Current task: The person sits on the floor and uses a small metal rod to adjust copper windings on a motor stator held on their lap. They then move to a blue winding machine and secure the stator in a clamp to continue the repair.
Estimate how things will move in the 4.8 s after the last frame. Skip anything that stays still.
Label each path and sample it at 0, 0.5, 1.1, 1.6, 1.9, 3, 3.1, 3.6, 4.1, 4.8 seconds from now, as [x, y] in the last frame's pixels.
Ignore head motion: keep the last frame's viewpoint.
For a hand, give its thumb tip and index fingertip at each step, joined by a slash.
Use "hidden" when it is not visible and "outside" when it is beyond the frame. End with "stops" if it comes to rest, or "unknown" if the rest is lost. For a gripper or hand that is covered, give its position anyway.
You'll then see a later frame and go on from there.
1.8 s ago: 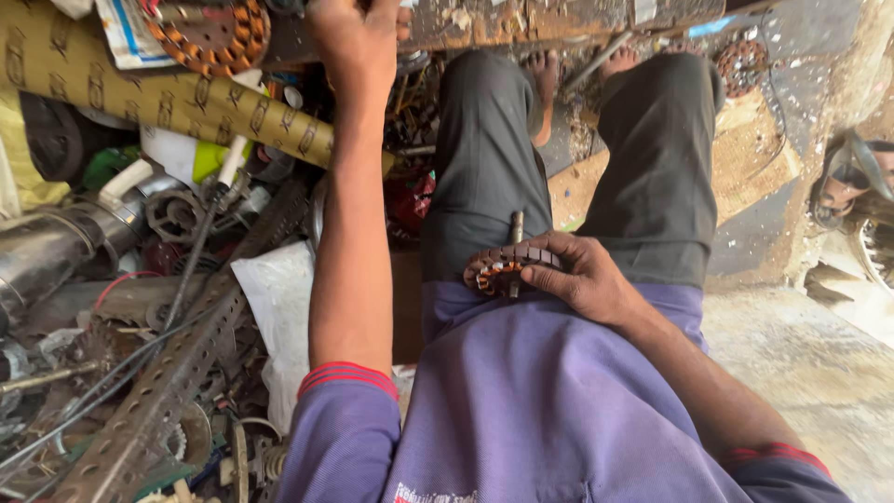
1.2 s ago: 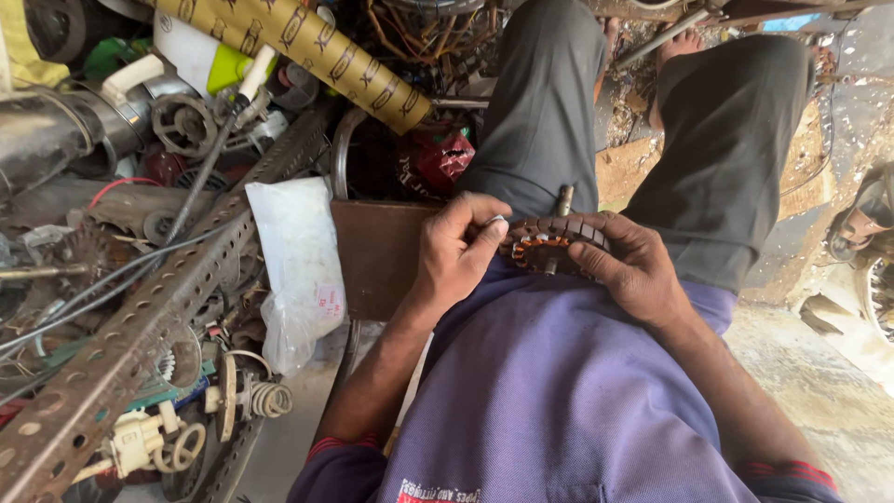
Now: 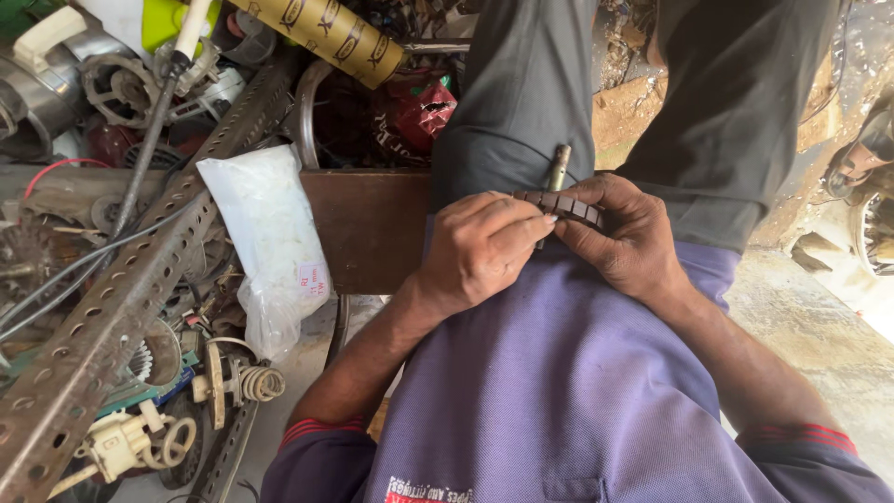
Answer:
left hand: [544, 226]/[550, 219] [543, 227]/[548, 218] [547, 229]/[549, 214] [550, 231]/[552, 194] [552, 222]/[546, 189] [541, 220]/[549, 178] [549, 222]/[560, 196] [553, 225]/[563, 207] [542, 212]/[552, 204] [530, 195]/[541, 187]
right hand: [559, 226]/[558, 203] [560, 227]/[558, 200] [556, 228]/[555, 202] [566, 230]/[564, 201] [558, 233]/[561, 204] [562, 232]/[561, 192] [562, 232]/[563, 186] [559, 232]/[568, 201] [568, 233]/[568, 195] [573, 229]/[567, 176]

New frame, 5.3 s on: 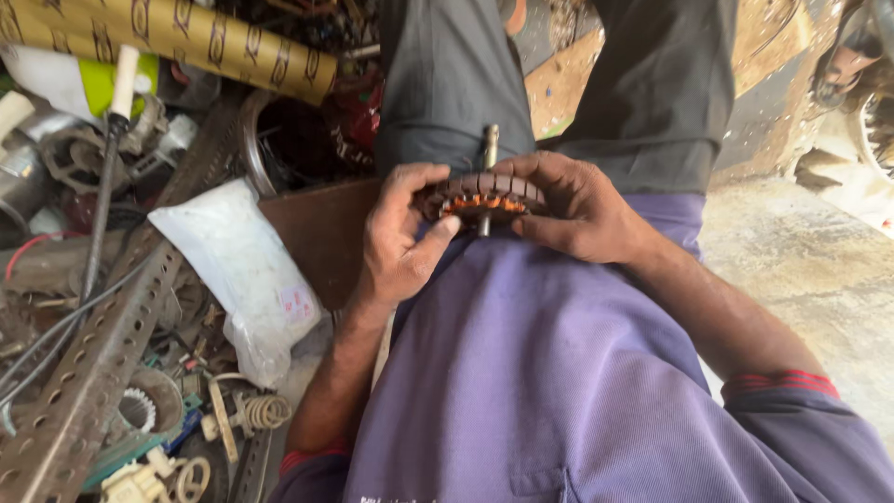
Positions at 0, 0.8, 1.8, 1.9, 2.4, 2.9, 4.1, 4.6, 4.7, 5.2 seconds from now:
copper-wound motor stator with shaft: [485, 196] [494, 206] [493, 236] [490, 224] [493, 193] [493, 192] [497, 186] [498, 183] stops
left hand: [455, 216]/[437, 169] [470, 223]/[473, 203] [503, 190]/[540, 177] [478, 171]/[515, 152] [477, 202]/[478, 179] [486, 209]/[475, 184] unknown
right hand: [519, 228]/[491, 177] [498, 231]/[482, 197] [502, 251]/[494, 209] [501, 235]/[498, 197] [509, 213]/[496, 183] [501, 216]/[498, 183] [519, 209]/[505, 174] [513, 197]/[508, 174] [511, 198]/[507, 174] [515, 188]/[518, 169]

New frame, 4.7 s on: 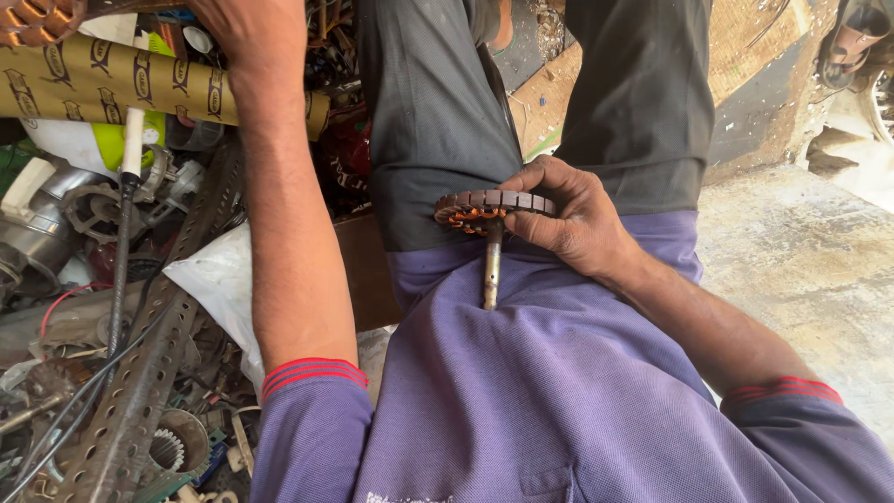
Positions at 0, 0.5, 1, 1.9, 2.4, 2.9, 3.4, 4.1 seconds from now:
small white insulation piece: hidden [388, 76] [430, 131] [493, 214] stops

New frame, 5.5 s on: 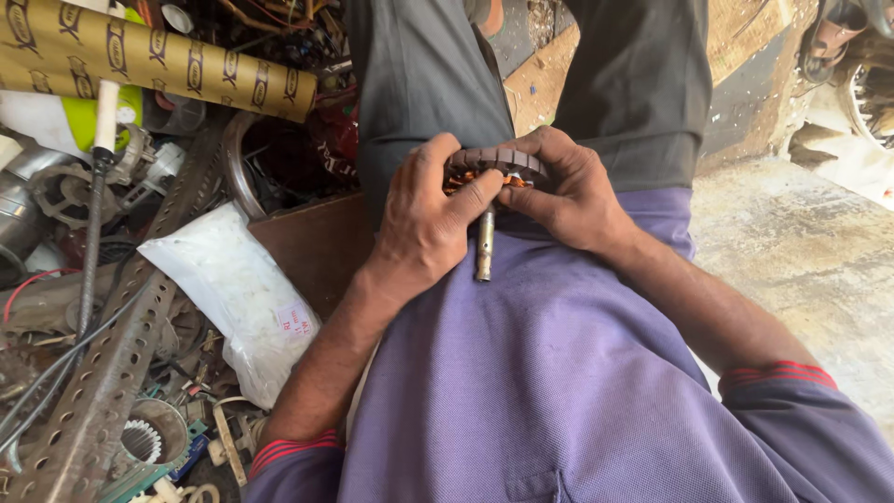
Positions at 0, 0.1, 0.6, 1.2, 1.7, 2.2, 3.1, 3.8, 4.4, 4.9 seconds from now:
copper-wound motor stator with shaft: [490, 168] [491, 169] [485, 190] [482, 181] [477, 182] [477, 190] [486, 168] [481, 164] stops
left hand: [465, 198]/[490, 172] [464, 194]/[473, 158] [472, 197]/[468, 168] [474, 194]/[461, 180] outside outside [451, 174]/[448, 159] [481, 193]/[484, 180] [482, 190]/[483, 174] [493, 186]/[491, 174]
right hand: [503, 194]/[500, 163] [507, 193]/[504, 164] [504, 209]/[491, 172] [490, 200]/[489, 168] [502, 189]/[492, 162] [498, 211]/[486, 166] [501, 178]/[500, 160] [493, 183]/[494, 160] stops

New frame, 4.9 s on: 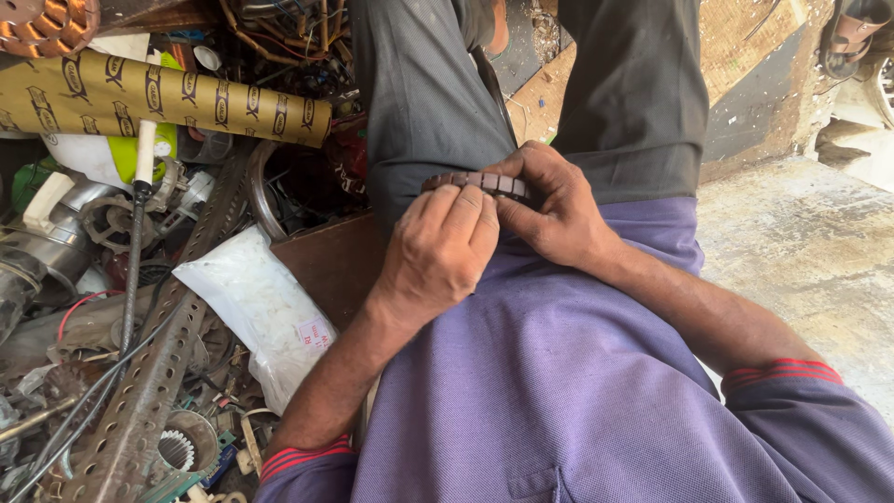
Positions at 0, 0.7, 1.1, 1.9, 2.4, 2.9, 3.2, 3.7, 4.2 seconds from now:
left hand: [489, 209]/[486, 198] [477, 192]/[469, 175] [467, 204]/[486, 188] [463, 203]/[461, 183] [471, 206]/[459, 187] outside outside [360, 100]/[357, 96] [435, 186]/[432, 167]
right hand: [491, 206]/[487, 180] [490, 200]/[488, 177] [494, 211]/[490, 176] [495, 214]/[483, 187] [487, 212]/[488, 183] [495, 225]/[491, 189] [497, 221]/[495, 188] [508, 193]/[490, 159] [508, 185]/[490, 163]

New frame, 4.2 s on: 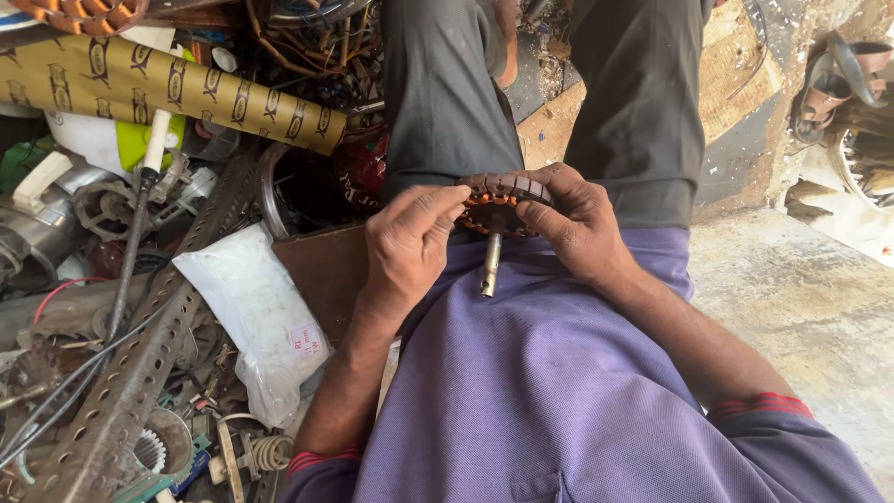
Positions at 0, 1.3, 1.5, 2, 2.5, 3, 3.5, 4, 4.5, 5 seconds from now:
left hand: [459, 203]/[459, 185] [499, 229]/[500, 210] [508, 224]/[503, 212] [506, 213]/[499, 215] [502, 218]/[490, 179] [494, 214]/[487, 188] [497, 222]/[495, 208] [485, 228]/[488, 218] [491, 229]/[495, 213] [494, 236]/[503, 206]
right hand: [524, 208]/[509, 186] [505, 217]/[507, 191] [505, 218]/[505, 191] [507, 214]/[504, 188] [503, 223]/[508, 194] [505, 223]/[505, 193] [499, 235]/[494, 206] [486, 234]/[490, 203] [485, 224]/[487, 200] [488, 217]/[492, 195]

